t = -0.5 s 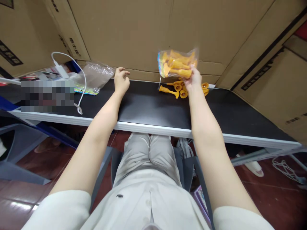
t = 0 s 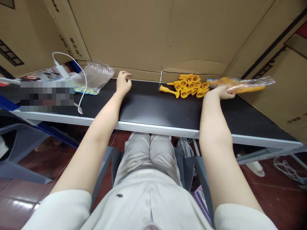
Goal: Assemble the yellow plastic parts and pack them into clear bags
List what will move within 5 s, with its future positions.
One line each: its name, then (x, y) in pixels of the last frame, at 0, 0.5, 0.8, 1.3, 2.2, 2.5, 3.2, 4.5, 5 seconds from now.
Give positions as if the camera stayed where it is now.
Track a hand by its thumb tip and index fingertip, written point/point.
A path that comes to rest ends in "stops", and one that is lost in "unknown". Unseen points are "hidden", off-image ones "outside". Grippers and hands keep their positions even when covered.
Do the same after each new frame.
clear bag full of yellow parts: (241, 85) (228, 88) (221, 89) (219, 92) (217, 91) stops
clear bag with colorful header: hidden hidden hidden hidden (96, 77) (97, 78) (130, 81) (133, 85) (133, 86)
yellow plastic horn-shaped part: (167, 90) (167, 90) (167, 90) (167, 90) (160, 91) (160, 91) (160, 92) (162, 93) (166, 95)
left hand: (130, 80)/(132, 77) (131, 81)/(133, 77) (131, 82)/(133, 78) (131, 85)/(133, 80) (115, 89)/(103, 84) (114, 89)/(107, 87) (133, 90)/(134, 90) (132, 90)/(129, 86) (133, 91)/(131, 86)

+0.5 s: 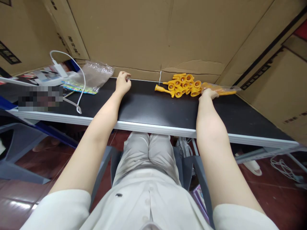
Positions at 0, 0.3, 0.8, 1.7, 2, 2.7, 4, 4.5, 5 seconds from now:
clear bag full of yellow parts: (227, 88) (220, 89) (218, 92) stops
clear bag with colorful header: hidden hidden hidden (94, 76) (96, 77) (129, 81) (132, 85) stops
left hand: (130, 80)/(132, 76) (130, 81)/(132, 77) (130, 84)/(132, 79) (114, 88)/(101, 83) (113, 88)/(106, 86) (132, 90)/(133, 90) (131, 89)/(129, 85) (132, 91)/(130, 85) (131, 91)/(132, 85)

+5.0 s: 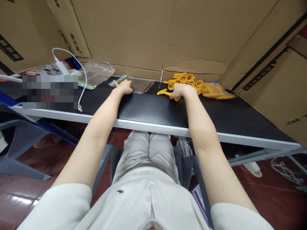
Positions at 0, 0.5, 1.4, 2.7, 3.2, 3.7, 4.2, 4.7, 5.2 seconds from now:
clear bag with colorful header: (134, 84) (133, 84) (131, 84) (144, 88) (147, 88) (147, 88) (146, 88) (142, 87) (142, 87)
yellow plastic horn-shaped part: (165, 88) (163, 82) (154, 92) (148, 91) (144, 90) (142, 90) (143, 91) (134, 89) (134, 89)
left hand: (132, 90)/(134, 84) (146, 91)/(143, 89) (143, 89)/(144, 89) (126, 79)/(127, 78) unknown

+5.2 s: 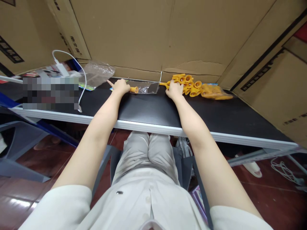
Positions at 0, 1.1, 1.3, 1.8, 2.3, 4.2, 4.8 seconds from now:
clear bag with colorful header: (141, 88) (143, 89) (147, 90) (146, 90) (147, 91) (148, 91) (145, 88)
yellow plastic horn-shaped part: (133, 90) (135, 91) (138, 92) (140, 92) (141, 92) (143, 92) (136, 90)
yellow plastic horn-shaped part: (166, 84) (153, 88) (152, 88) (147, 87) (144, 86) (146, 87) (138, 84)
left hand: (127, 89)/(127, 86) (131, 88)/(130, 88) (135, 88)/(135, 90) (137, 89)/(137, 89) (135, 89)/(139, 89) (135, 89)/(140, 88) (129, 89)/(131, 87)
right hand: (168, 90)/(170, 84) (156, 90)/(157, 85) (157, 91)/(159, 86) (154, 95)/(152, 92) (153, 95)/(152, 89) (155, 95)/(152, 93) (175, 88)/(173, 82)

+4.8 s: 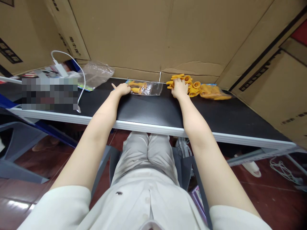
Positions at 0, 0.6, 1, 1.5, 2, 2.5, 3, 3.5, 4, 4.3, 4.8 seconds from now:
yellow plastic horn-shaped part: (177, 77) (176, 76) (171, 73) (156, 86) (154, 92) (156, 89) (157, 90) (155, 89) (152, 91) (148, 90) (144, 88)
left hand: (129, 89)/(130, 87) (129, 90)/(131, 87) (129, 90)/(131, 87) (129, 89)/(127, 87) (128, 91)/(126, 86) (127, 89)/(125, 86) (131, 89)/(127, 85) (137, 91)/(139, 88) (136, 89)/(139, 88) (131, 86)/(132, 84) (130, 84)/(131, 86)
right hand: (174, 89)/(172, 82) (170, 79)/(172, 76) (168, 75)/(169, 71) (152, 89)/(151, 83) (161, 93)/(157, 90) (161, 91)/(161, 91) (162, 92)/(161, 91) (161, 91)/(160, 90) (159, 93)/(158, 93) (156, 92)/(156, 93) (155, 93)/(154, 94)

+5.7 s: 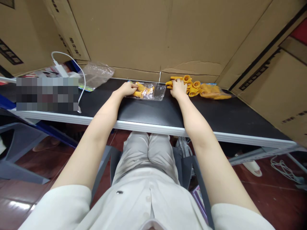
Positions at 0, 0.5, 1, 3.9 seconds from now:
yellow plastic horn-shaped part: (172, 83) (171, 83) (166, 87) (145, 92)
left hand: (134, 90)/(138, 88) (137, 88)/(138, 87) (136, 90)/(140, 89) (135, 82)/(136, 80)
right hand: (172, 89)/(172, 82) (172, 83)/(173, 81) (159, 85)/(159, 84) (154, 93)/(150, 93)

